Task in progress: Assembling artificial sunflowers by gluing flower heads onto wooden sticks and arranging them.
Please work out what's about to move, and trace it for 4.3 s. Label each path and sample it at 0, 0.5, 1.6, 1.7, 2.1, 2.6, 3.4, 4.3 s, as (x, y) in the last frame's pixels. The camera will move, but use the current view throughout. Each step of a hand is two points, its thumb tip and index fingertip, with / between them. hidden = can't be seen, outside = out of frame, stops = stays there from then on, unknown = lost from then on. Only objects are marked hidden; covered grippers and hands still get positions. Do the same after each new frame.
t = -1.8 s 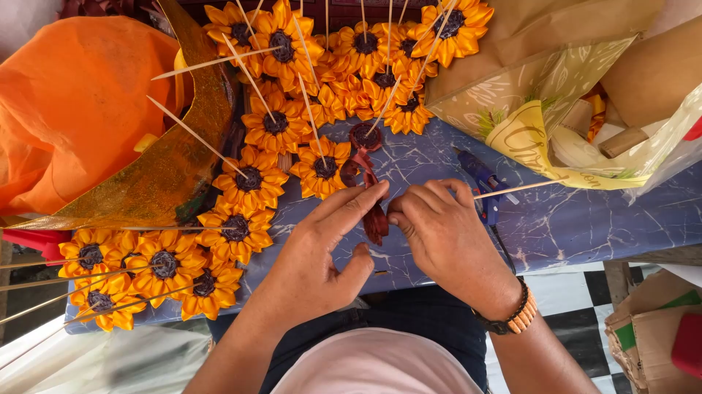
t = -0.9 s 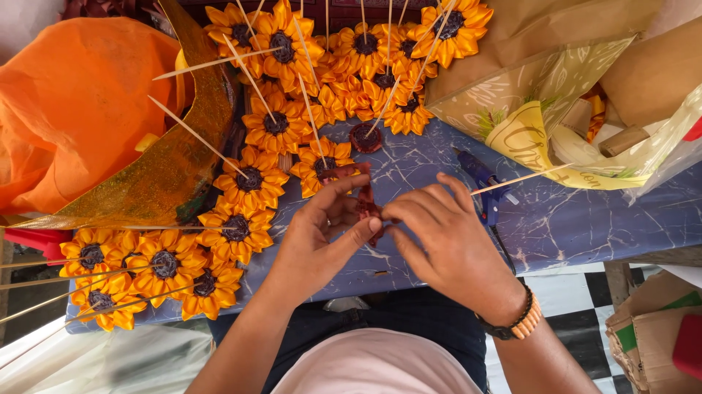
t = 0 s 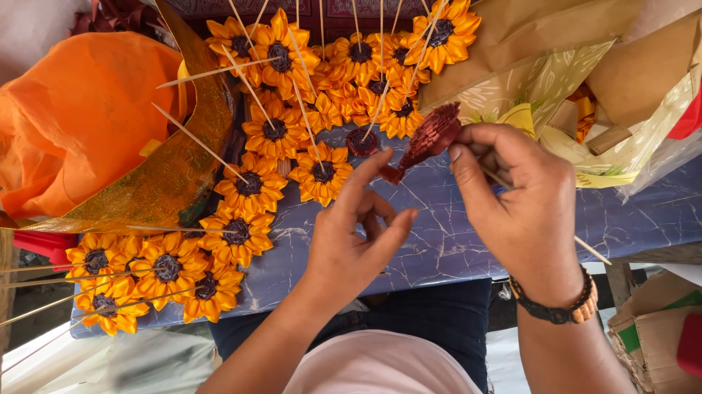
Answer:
wooden stick with maroon ribbon coil: (435, 131) (392, 247) (371, 242) (371, 239) (332, 215) (336, 215) (355, 231) (353, 231)
blue hot glue gun: (476, 178) (476, 178) (476, 178) (476, 178) (476, 178) (469, 224) (401, 186) (404, 229)
left hand: (413, 216)/(390, 155) (355, 187)/(376, 169) (381, 253)/(369, 155) (377, 250)/(366, 154) (338, 225)/(308, 132) (344, 226)/(321, 135) (365, 241)/(353, 146) (363, 241)/(354, 149)
right hand: (457, 148)/(456, 143) (417, 245)/(416, 248) (390, 247)/(388, 247) (391, 242)/(390, 244) (509, 220)/(511, 223) (453, 236)/(461, 238) (395, 197)/(424, 213) (393, 240)/(423, 255)

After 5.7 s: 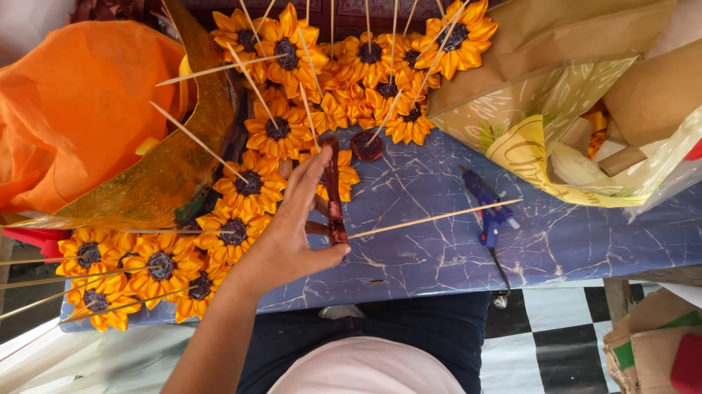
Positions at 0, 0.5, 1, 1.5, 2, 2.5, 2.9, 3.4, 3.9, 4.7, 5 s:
wooden stick with maroon ribbon coil: (339, 235) (353, 239) (356, 241) (365, 250) (376, 268) (378, 269) (375, 268) (375, 272) (376, 270) (370, 225) (366, 225)
left hand: (346, 247)/(328, 149) (362, 251)/(348, 153) (366, 256)/(352, 156) (373, 259)/(360, 164) (362, 234)/(358, 184) (313, 203)/(310, 204) (334, 214)/(317, 234) (349, 191)/(369, 185) (360, 185)/(379, 165) (378, 239)/(384, 180) (370, 235)/(382, 178)

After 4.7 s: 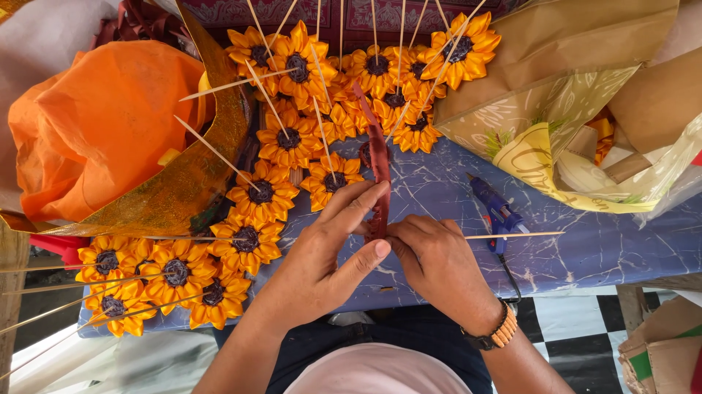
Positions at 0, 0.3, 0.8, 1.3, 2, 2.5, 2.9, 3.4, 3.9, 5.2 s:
wooden stick with maroon ribbon coil: (376, 230) (373, 230) (375, 243) (375, 245) (379, 242) (376, 256) (376, 263) (383, 281) (353, 249) (363, 250)
blue hot glue gun: (496, 208) (496, 208) (496, 208) (496, 208) (496, 208) (496, 208) (496, 208) (496, 208) (496, 208) (424, 227)
left hand: (385, 243)/(390, 185) (377, 239)/(388, 184) (368, 249)/(387, 192) (372, 257)/(385, 204) (386, 257)/(386, 207) (384, 266)/(386, 202) (383, 271)/(393, 201) (390, 293)/(405, 207) (361, 257)/(350, 172) (369, 262)/(359, 171)
right hand: (394, 240)/(388, 244) (393, 238)/(388, 243) (394, 244)/(393, 249) (395, 244)/(395, 251) (398, 243)/(395, 245) (393, 257)/(393, 260) (395, 240)/(391, 238) (405, 160)/(397, 171) (522, 266)/(513, 280) (423, 229)/(435, 250)

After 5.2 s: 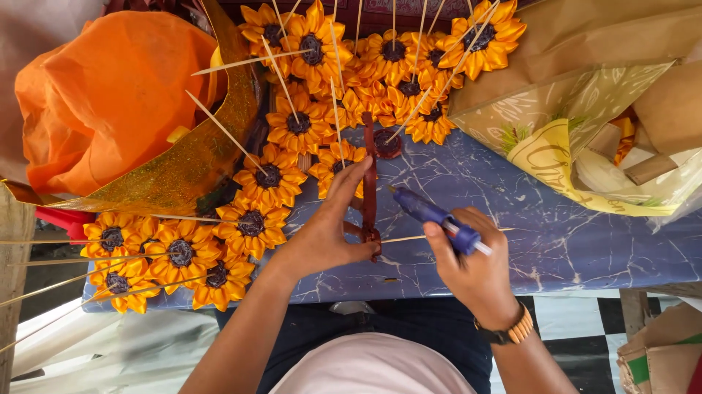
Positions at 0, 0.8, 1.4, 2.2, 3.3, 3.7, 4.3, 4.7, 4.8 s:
wooden stick with maroon ribbon coil: (372, 240) (374, 243) (375, 241) (359, 242) (363, 269) (363, 268) (367, 241) (366, 221) (366, 220)
blue hot glue gun: (437, 219) (428, 220) (426, 247) (494, 191) stops
left hand: (377, 252)/(372, 159) (381, 255)/(381, 162) (381, 252)/(383, 164) (359, 253)/(354, 161) (366, 267)/(357, 167) (356, 233)/(359, 165) (351, 253)/(377, 172) (353, 261)/(383, 178) (354, 261)/(383, 179)
right hand: (435, 221)/(445, 243) (418, 224)/(436, 244) (414, 257)/(431, 255) (501, 211)/(534, 184) (382, 268)/(380, 268) (382, 269)/(381, 269) (385, 247)/(382, 248) (385, 224)/(382, 225) (385, 222)/(381, 223)

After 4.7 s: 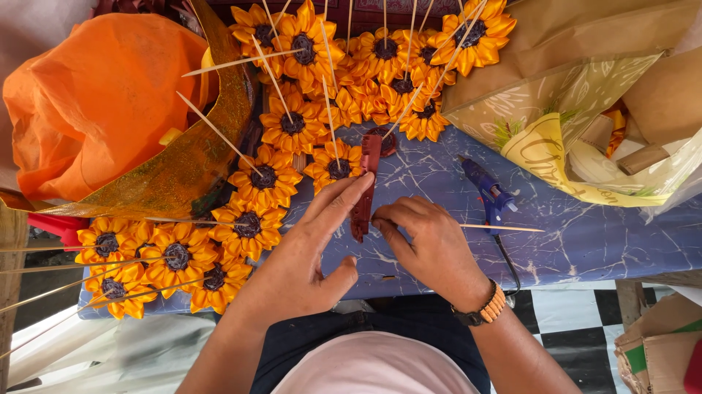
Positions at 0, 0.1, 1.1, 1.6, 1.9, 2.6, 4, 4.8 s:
wooden stick with maroon ribbon coil: (360, 221) (360, 220) (355, 222) (356, 226) (360, 225) (358, 228) (363, 236) (354, 225)
left hand: (347, 261)/(374, 177) (348, 261)/(375, 178) (354, 241)/(365, 171) (353, 223)/(364, 173) (354, 239)/(372, 185) (349, 224)/(366, 187) (372, 257)/(375, 198) (364, 238)/(343, 180)
right hand: (379, 223)/(376, 224) (378, 221)/(375, 222) (375, 221)/(371, 224) (375, 225)/(371, 229) (382, 225)/(377, 228) (377, 227)/(378, 233) (385, 230)/(385, 236) (469, 215)/(464, 210)

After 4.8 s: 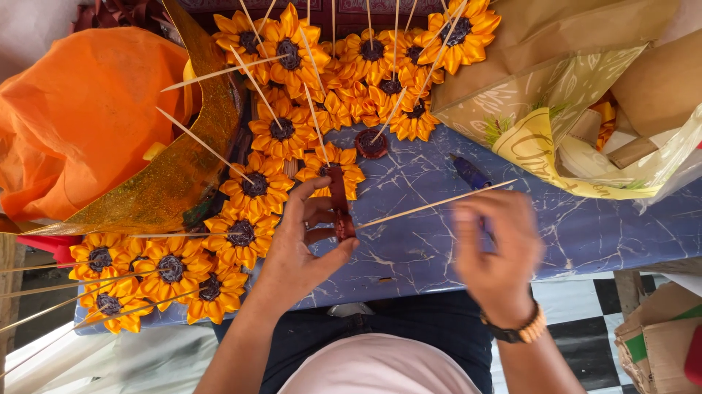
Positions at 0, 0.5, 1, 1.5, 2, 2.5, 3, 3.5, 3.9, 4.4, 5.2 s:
wooden stick with maroon ribbon coil: (344, 228) (338, 229) (346, 226) (354, 232) (357, 242) (355, 252) (324, 240) (360, 244) (355, 258) (352, 256) (355, 251)
blue hot glue gun: (476, 180) (480, 183) (485, 223) (411, 237) (426, 218) (448, 184) (460, 191) stops
left hand: (356, 240)/(332, 183) (344, 242)/(331, 185) (353, 241)/(345, 181) (361, 247)/(359, 186) (363, 257)/(363, 193) (357, 268)/(362, 203) (333, 252)/(324, 192) (365, 256)/(352, 190) (339, 199)/(350, 185) (341, 196)/(348, 196) (352, 226)/(359, 223)
right hand: (459, 213)/(455, 208) (472, 190)/(483, 191) (475, 225)/(478, 237) (399, 241)/(421, 252) (414, 221)/(438, 238) (429, 193)/(452, 199) (486, 204)/(495, 179) (380, 254)/(382, 252) (375, 263)/(378, 262) (371, 258)/(373, 256) (374, 248)/(374, 250)

